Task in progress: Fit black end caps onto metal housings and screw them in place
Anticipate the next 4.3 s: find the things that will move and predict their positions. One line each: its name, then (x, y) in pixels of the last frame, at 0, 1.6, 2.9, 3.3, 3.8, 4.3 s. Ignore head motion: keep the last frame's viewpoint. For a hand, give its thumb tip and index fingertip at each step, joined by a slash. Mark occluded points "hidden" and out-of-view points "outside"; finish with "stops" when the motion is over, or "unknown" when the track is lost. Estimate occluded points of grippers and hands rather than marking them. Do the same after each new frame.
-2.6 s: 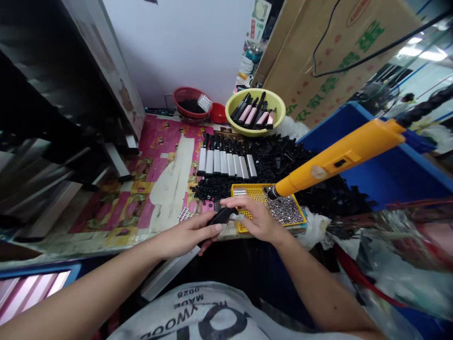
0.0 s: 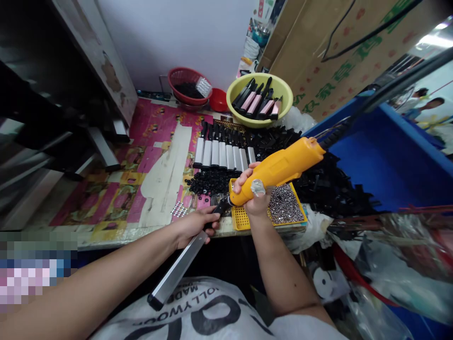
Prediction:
yellow electric screwdriver: (276, 171) (325, 185) stops
silver metal housing with black tip: (183, 263) (190, 148) stops
silver metal housing with black tip: hidden hidden (112, 245) (109, 244) (135, 243) (125, 261)
left hand: (222, 215)/(221, 209) (107, 159)/(94, 134) (125, 217)/(142, 223) (125, 211)/(141, 219) (145, 210)/(163, 223) (146, 222)/(151, 247)
right hand: (253, 183)/(252, 168) (251, 208)/(247, 194) (188, 209)/(181, 206) (183, 211)/(181, 207) (160, 206)/(165, 204) (170, 237)/(166, 218)

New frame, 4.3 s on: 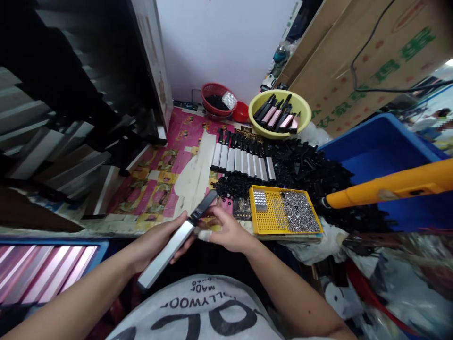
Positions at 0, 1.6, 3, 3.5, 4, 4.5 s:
yellow electric screwdriver: (393, 186) (393, 186) (393, 186) (393, 186) (393, 186) (339, 176)
silver metal housing with black tip: (173, 246) (215, 246) (212, 234) (221, 243) (217, 253) (217, 255)
black plastic end cap: hidden hidden hidden (268, 220) (255, 217) (248, 210)
left hand: (189, 214)/(192, 237) (235, 227)/(231, 230) (224, 216)/(225, 212) (249, 229)/(256, 214) (254, 227)/(253, 223) (250, 217)/(249, 211)
right hand: (208, 230)/(204, 213) (251, 213)/(248, 208) (343, 199)/(343, 197) (282, 231)/(270, 216) (301, 221)/(306, 204) (316, 177)/(330, 167)

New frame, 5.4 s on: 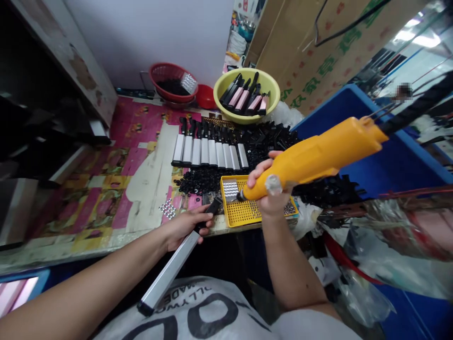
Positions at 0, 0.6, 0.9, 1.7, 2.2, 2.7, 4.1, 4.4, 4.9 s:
yellow electric screwdriver: (311, 161) (267, 167) (266, 171) (263, 169) (259, 170) (259, 170) (322, 177) stops
silver metal housing with black tip: (175, 264) (174, 266) (175, 266) (176, 266) (175, 264) (174, 263) (167, 149) stops
silver metal housing with black tip: hidden hidden hidden hidden hidden hidden outside (89, 231) (122, 239)
left hand: (213, 216)/(215, 208) (214, 217)/(217, 206) (214, 217)/(217, 208) (214, 218)/(216, 208) (213, 218)/(214, 207) (212, 223)/(214, 213) (21, 210)/outside (90, 212)/(110, 209) (123, 216)/(141, 212)
right hand: (269, 176)/(272, 158) (240, 185)/(242, 165) (239, 192)/(237, 172) (238, 186)/(238, 169) (237, 184)/(240, 165) (238, 184)/(243, 165) (238, 197)/(231, 185) (178, 209)/(165, 203) (167, 209)/(157, 198)

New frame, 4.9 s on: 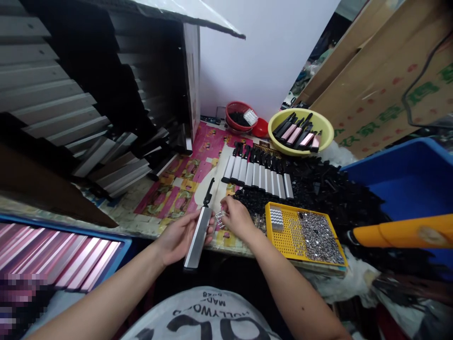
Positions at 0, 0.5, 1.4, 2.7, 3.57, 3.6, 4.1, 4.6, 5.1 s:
silver metal housing with black tip: (200, 231) (211, 238) (199, 251) (237, 248) (233, 255) (232, 252) (231, 266) (237, 273) (242, 269)
black plastic end cap: hidden hidden hidden hidden (264, 234) (259, 230) (270, 233) (277, 232) (283, 239)
left hand: (203, 213)/(214, 214) (217, 222)/(223, 220) (217, 218)/(221, 229) (255, 234)/(254, 244) (260, 226)/(255, 224) (256, 222)/(251, 219) (258, 246)/(271, 232) (278, 246)/(277, 235) (278, 255)/(279, 236)
right hand: (226, 216)/(221, 205) (227, 212)/(232, 198) (244, 213)/(238, 211) (348, 228)/(346, 223) (257, 243)/(259, 228) (253, 241)/(258, 223) (284, 235)/(276, 214) (283, 234)/(278, 214) (292, 241)/(285, 229)

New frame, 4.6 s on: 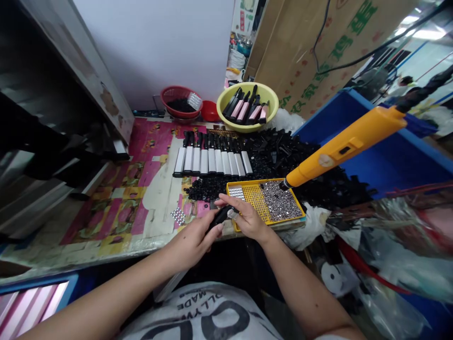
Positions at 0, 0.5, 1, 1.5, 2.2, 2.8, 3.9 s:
yellow electric screwdriver: (343, 148) (343, 148) (363, 155) (295, 158) (266, 175) (269, 175) (262, 177)
silver metal housing with black tip: (180, 271) (188, 265) (172, 271) (191, 268) stops
black plastic end cap: (222, 214) (230, 219) (213, 210) (221, 210) stops
left hand: (223, 227)/(227, 216) (226, 236)/(228, 217) (214, 215)/(213, 218) (222, 217)/(222, 213) stops
right hand: (229, 213)/(219, 196) (239, 218)/(227, 209) (340, 170)/(379, 157) (276, 163)/(285, 151) (244, 193)/(240, 176) (248, 192)/(243, 175) (240, 191)/(244, 171)

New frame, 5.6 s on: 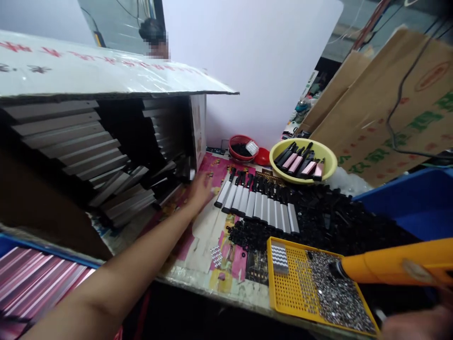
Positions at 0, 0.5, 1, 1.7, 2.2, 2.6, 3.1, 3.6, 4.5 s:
silver metal housing with black tip: (191, 173) (194, 173) (189, 175) (195, 258) (221, 275) (219, 279) (186, 279) (198, 292) (204, 295)
left hand: (215, 179)/(213, 175) (198, 183)/(189, 169) (195, 183)/(190, 174) (199, 234)/(214, 234) (230, 260)/(232, 245) (230, 270)/(233, 247) (206, 248)/(209, 255) (217, 254)/(222, 266) (226, 262)/(229, 274)

